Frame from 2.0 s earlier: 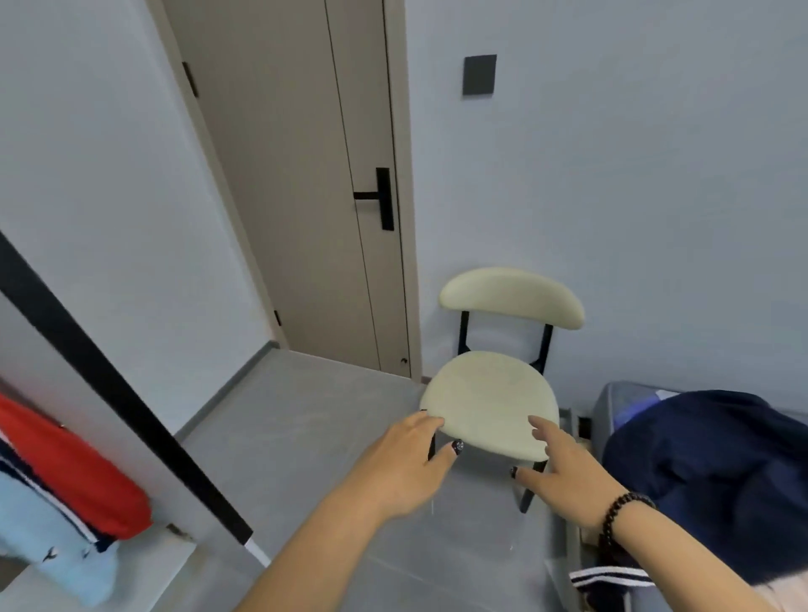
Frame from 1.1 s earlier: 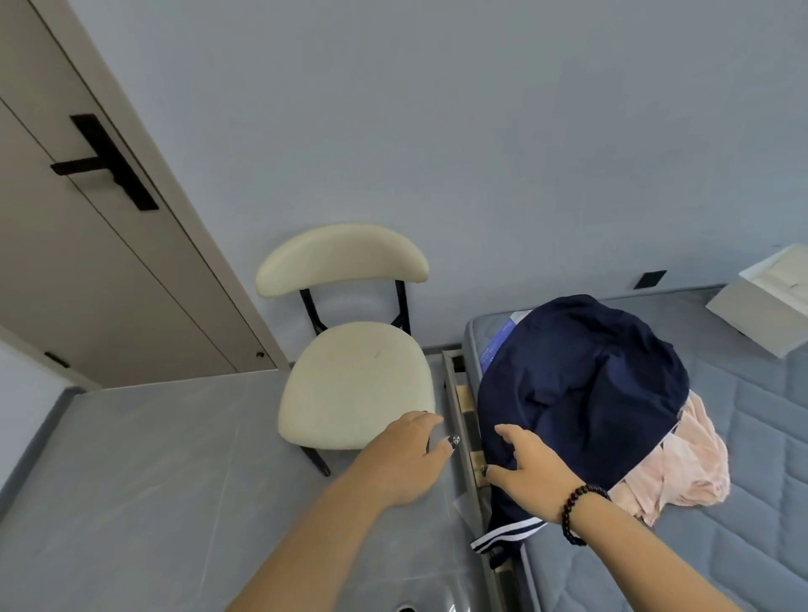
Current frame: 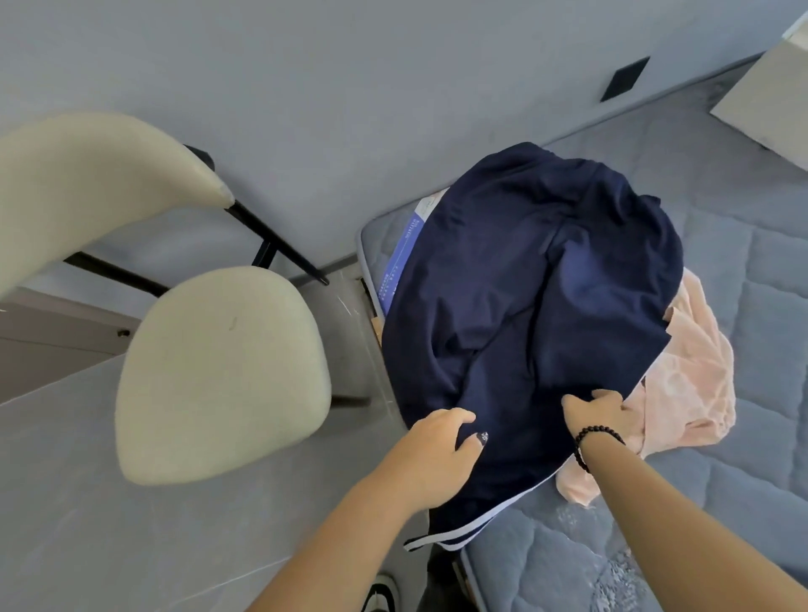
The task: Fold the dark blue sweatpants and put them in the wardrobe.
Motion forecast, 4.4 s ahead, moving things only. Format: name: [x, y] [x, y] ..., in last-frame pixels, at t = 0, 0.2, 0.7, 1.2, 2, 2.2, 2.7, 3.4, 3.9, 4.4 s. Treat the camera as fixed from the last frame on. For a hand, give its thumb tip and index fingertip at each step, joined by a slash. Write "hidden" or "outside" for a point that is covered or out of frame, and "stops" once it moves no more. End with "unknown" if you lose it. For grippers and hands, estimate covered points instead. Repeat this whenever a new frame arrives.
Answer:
dark blue sweatpants with white stripes: [524, 309] [527, 304] [481, 294] [399, 351] outside outside hidden hidden hidden hidden
left hand: [480, 430]/[473, 408] [496, 422]/[488, 403] [428, 346]/[445, 371] [280, 444]/[314, 446] unknown
right hand: [569, 403]/[591, 397] [561, 383]/[574, 370] [417, 404]/[479, 332] [409, 345]/[383, 372] unknown

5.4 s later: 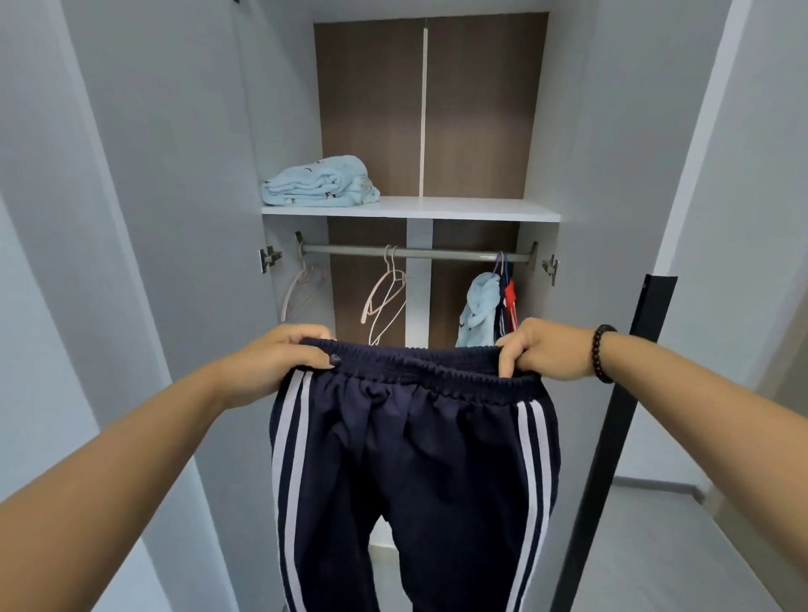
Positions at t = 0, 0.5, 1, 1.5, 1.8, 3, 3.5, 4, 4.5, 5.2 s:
dark blue sweatpants with white stripes: [417, 473] [396, 470] [409, 463] [393, 470] [386, 448] [286, 527] [235, 510] [249, 590] outside outside
left hand: [336, 372]/[322, 368] [327, 386]/[304, 361] [363, 352]/[346, 343] [394, 347]/[395, 329] [386, 315]/[397, 298] [253, 449]/[233, 428] [265, 554]/[221, 524] outside outside outside
right hand: [521, 364]/[500, 391] [485, 382]/[513, 377] [485, 341]/[506, 338] [410, 331]/[417, 315] [406, 332]/[400, 292] [265, 355]/[298, 361] [241, 425]/[247, 422] [261, 496]/[269, 495] outside outside

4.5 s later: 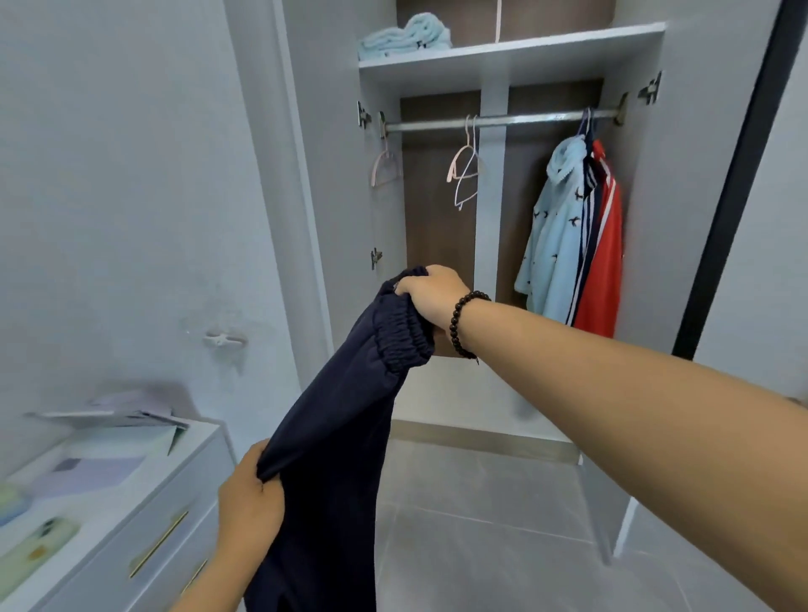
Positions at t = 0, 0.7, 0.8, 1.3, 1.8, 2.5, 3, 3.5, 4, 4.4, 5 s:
dark blue sweatpants with white stripes: [341, 435] outside outside outside outside outside outside outside outside outside outside
left hand: [267, 482]/[289, 444] outside outside outside outside outside outside outside outside outside outside
right hand: [399, 294]/[406, 289] [772, 368]/[802, 371] outside outside outside/[519, 591] outside outside outside outside outside outside

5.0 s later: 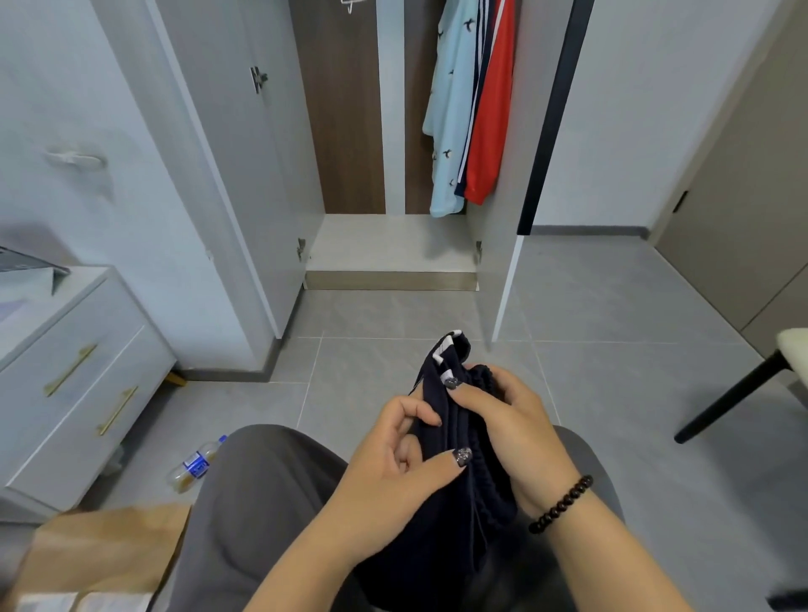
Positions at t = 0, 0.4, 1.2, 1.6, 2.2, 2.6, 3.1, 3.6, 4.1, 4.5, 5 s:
dark blue sweatpants with white stripes: [454, 505] [466, 498] [450, 494] [375, 381] [194, 150] [397, 378] [440, 459] [392, 453] [400, 449] [353, 456] [300, 497]
left hand: [464, 456]/[443, 430] [452, 446]/[438, 472] [441, 468]/[440, 429] [422, 432]/[343, 329] [151, 228]/[124, 110] [423, 432]/[455, 361] [488, 455]/[485, 414] [487, 447]/[473, 403] [292, 418]/[274, 417] [259, 438]/[276, 436] [264, 474]/[263, 436]
right hand: [446, 388]/[448, 376] [464, 390]/[461, 381] [429, 392]/[440, 373] [384, 279]/[402, 281] outside [508, 261]/[512, 267] [559, 385]/[572, 388] [540, 419]/[553, 418] [499, 354]/[521, 325] [409, 327]/[434, 286] [231, 407]/[252, 369]

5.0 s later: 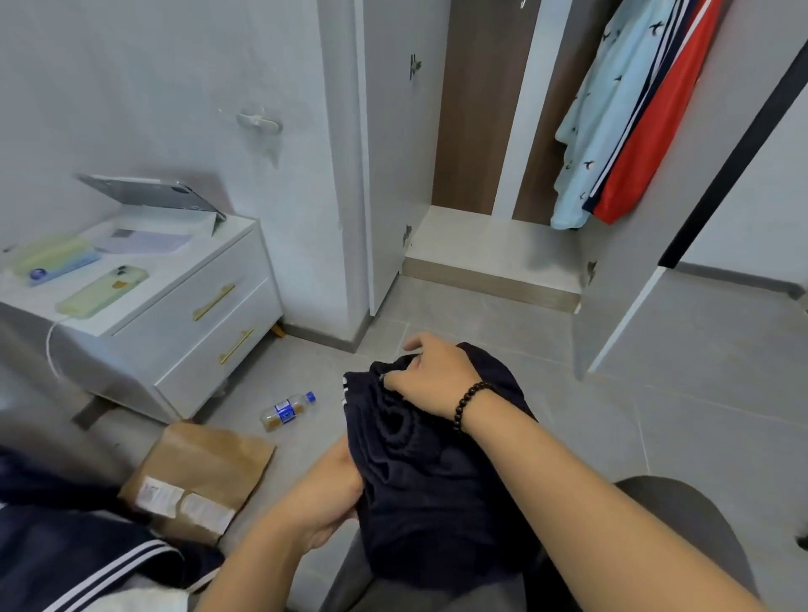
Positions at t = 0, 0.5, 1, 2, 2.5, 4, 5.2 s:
dark blue sweatpants with white stripes: [436, 480] [455, 443] [444, 460] [446, 458] [464, 458] [499, 385] outside
left hand: [407, 447]/[412, 412] [393, 376]/[407, 396] [425, 353]/[431, 333] [477, 342]/[465, 349] [496, 348]/[494, 326] [438, 382]/[451, 377] outside
right hand: [383, 376]/[399, 344] [378, 455]/[370, 417] [514, 431]/[506, 411] [525, 483]/[541, 499] [541, 481]/[553, 499] [540, 395]/[532, 362] outside

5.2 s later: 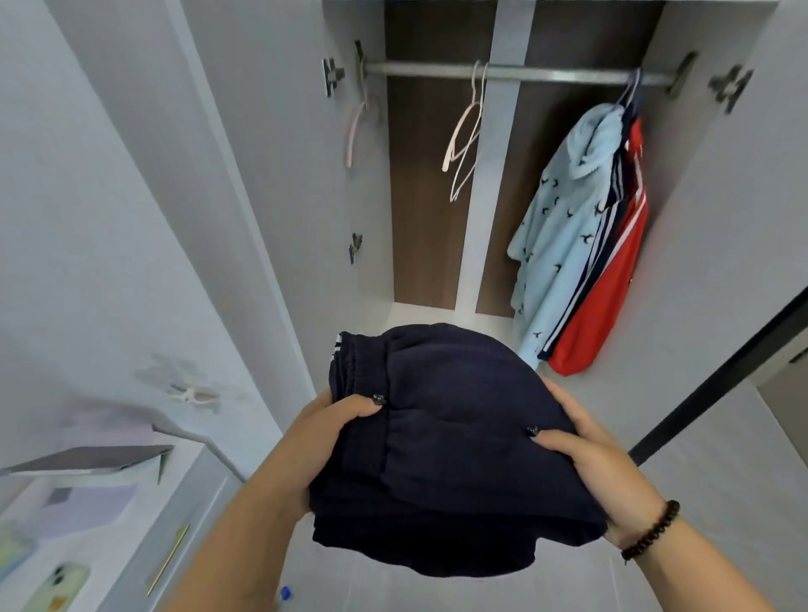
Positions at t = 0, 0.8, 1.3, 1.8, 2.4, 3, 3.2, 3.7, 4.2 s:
dark blue sweatpants with white stripes: [448, 448] [592, 69] outside outside outside outside outside stops
left hand: [382, 407]/[386, 393] [524, 38]/[515, 46] outside outside outside outside outside outside [537, 77]/[534, 62]
right hand: [529, 434]/[530, 378] [645, 79]/[671, 13] outside outside outside outside outside outside [578, 88]/[588, 52]

